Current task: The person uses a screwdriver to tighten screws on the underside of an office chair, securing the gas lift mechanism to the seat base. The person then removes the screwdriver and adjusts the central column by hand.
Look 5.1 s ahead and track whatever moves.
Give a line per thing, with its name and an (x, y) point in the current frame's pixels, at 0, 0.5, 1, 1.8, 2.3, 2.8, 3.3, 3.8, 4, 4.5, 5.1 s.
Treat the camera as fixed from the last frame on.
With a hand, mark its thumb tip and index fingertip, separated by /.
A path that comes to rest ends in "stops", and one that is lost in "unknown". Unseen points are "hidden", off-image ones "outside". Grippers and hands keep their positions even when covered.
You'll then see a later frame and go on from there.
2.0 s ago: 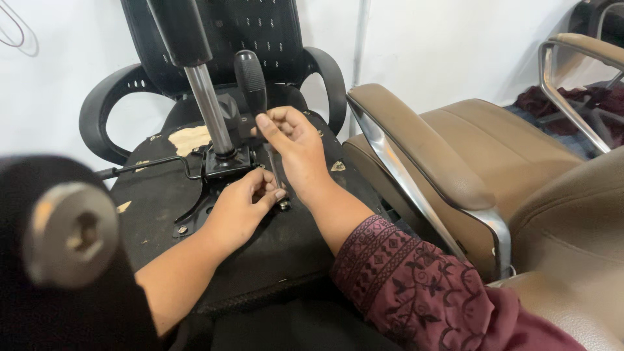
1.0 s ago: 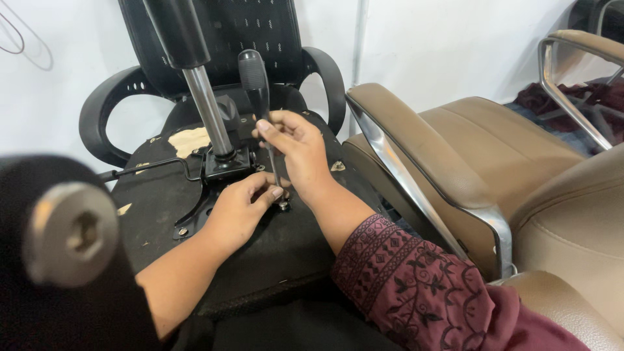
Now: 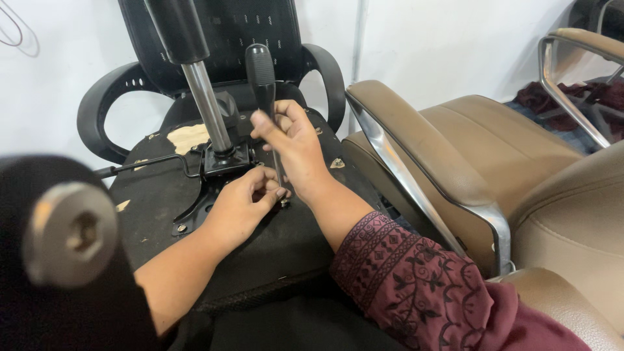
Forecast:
right hand: (259, 118)/(261, 113) (273, 111)/(253, 110) (270, 116)/(252, 117) (275, 111)/(257, 118) (276, 114)/(255, 115) (262, 116)/(250, 115) stops

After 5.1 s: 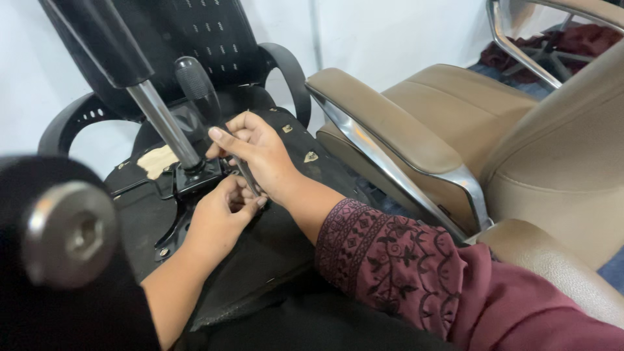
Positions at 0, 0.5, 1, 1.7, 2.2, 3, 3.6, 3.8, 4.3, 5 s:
black-handled screwdriver: (215, 123) (214, 122) (220, 120) (240, 115) (213, 125) (229, 116) (226, 119) (220, 120) (229, 118) (213, 124)
right hand: (219, 129)/(222, 135) (214, 135)/(220, 134) (218, 134)/(223, 133) (232, 131)/(238, 131) (229, 137)/(218, 137) (241, 125)/(223, 133) (227, 132)/(225, 136) (233, 130)/(218, 142) (231, 134)/(230, 139) (235, 126)/(213, 144)

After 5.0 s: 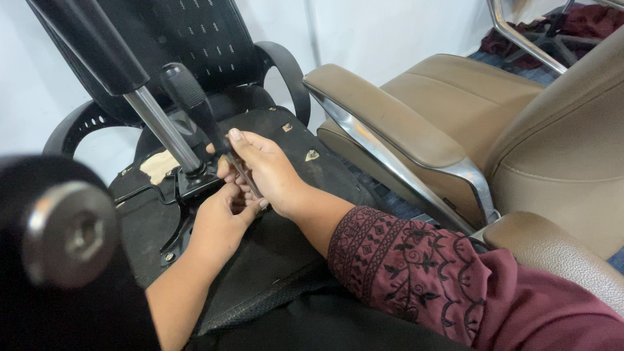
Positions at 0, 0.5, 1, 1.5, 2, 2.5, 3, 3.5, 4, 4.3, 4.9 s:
black-handled screwdriver: (211, 127) (215, 125) (230, 118) (272, 92) (277, 105) (273, 108) (268, 111) (234, 132) (198, 195) (210, 236) (202, 253)
left hand: (263, 205)/(253, 200) (263, 205)/(257, 194) (263, 207)/(252, 200) (261, 211)/(266, 194) (255, 204)/(258, 192) (263, 206)/(257, 195) (268, 210)/(250, 202) (216, 191)/(218, 185) (188, 224)/(191, 239) (202, 253)/(196, 263) (199, 263)/(182, 282)
right hand: (233, 127)/(212, 146) (221, 137)/(222, 147) (227, 135)/(229, 138) (277, 102)/(255, 101) (281, 106)/(260, 111) (275, 108)/(257, 115) (270, 112)/(254, 121) (211, 147)/(218, 142) (245, 205)/(257, 195) (260, 208)/(254, 200) (253, 207)/(239, 196)

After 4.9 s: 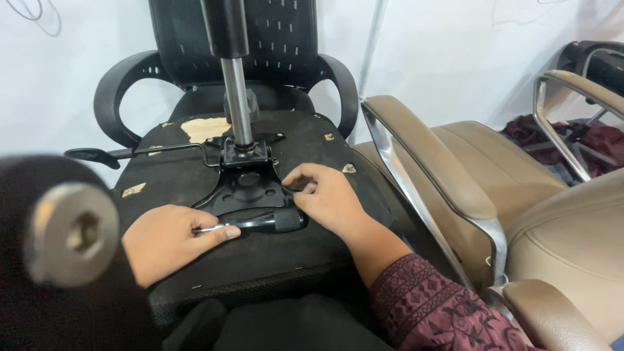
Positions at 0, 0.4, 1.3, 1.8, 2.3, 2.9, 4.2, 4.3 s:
right hand: (298, 198)/(287, 183) (289, 197)/(292, 185) (294, 198)/(286, 188) (289, 197)/(296, 187) (295, 197)/(285, 180) (288, 201)/(301, 194) (291, 196)/(292, 188) (296, 199)/(289, 186)

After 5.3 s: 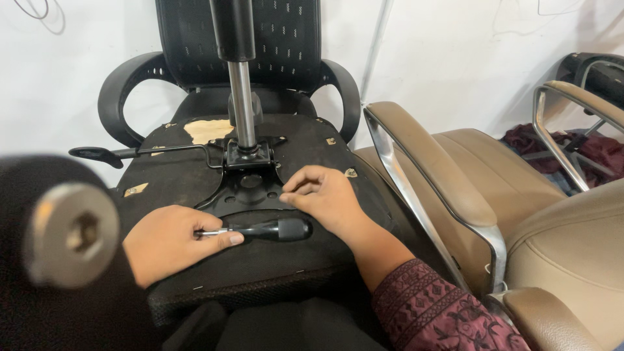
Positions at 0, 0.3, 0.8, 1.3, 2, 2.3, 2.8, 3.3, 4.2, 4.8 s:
black-handled screwdriver: (245, 231) (246, 235) (259, 169) (301, 131) (317, 132) (306, 136) (319, 131) (335, 125) (322, 133) (304, 140)
small silver screw: (284, 199) (268, 213) (268, 216) (268, 216) (268, 216) (268, 216) (268, 216) (268, 216) (268, 216) hidden
left hand: (243, 240)/(212, 249) (246, 244)/(212, 249) (231, 185)/(241, 211) (306, 169)/(309, 168) (295, 199)/(297, 192) (294, 201)/(295, 193) (293, 202)/(294, 195) (284, 194)/(294, 191) (274, 167)/(281, 149) (296, 162)/(305, 152)
right hand: (285, 198)/(287, 193) (274, 212)/(267, 207) (316, 158)/(309, 155) (297, 152)/(300, 136) (309, 145)/(318, 130) (302, 151)/(310, 134) (312, 144)/(320, 130) (319, 142)/(336, 128) (310, 153)/(314, 134) (300, 160)/(301, 138)

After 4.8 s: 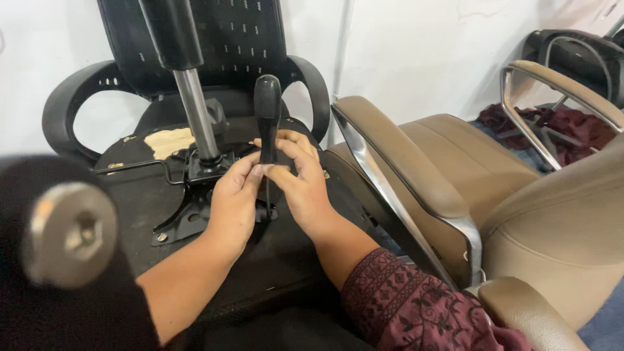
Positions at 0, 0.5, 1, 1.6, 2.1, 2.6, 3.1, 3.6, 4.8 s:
left hand: (262, 166)/(272, 154) (247, 160)/(269, 155) (258, 159)/(272, 156) (261, 156)/(276, 152) (260, 159)/(264, 151) (274, 172)/(271, 147) (270, 172)/(264, 147) (265, 171)/(260, 154) (269, 170)/(271, 168)
right hand: (264, 164)/(264, 141) (270, 149)/(271, 141) (263, 151)/(266, 141) (267, 144)/(262, 136) (269, 136)/(255, 140) (281, 136)/(262, 135) (279, 140)/(259, 132) (257, 153)/(265, 129) (273, 140)/(258, 131)

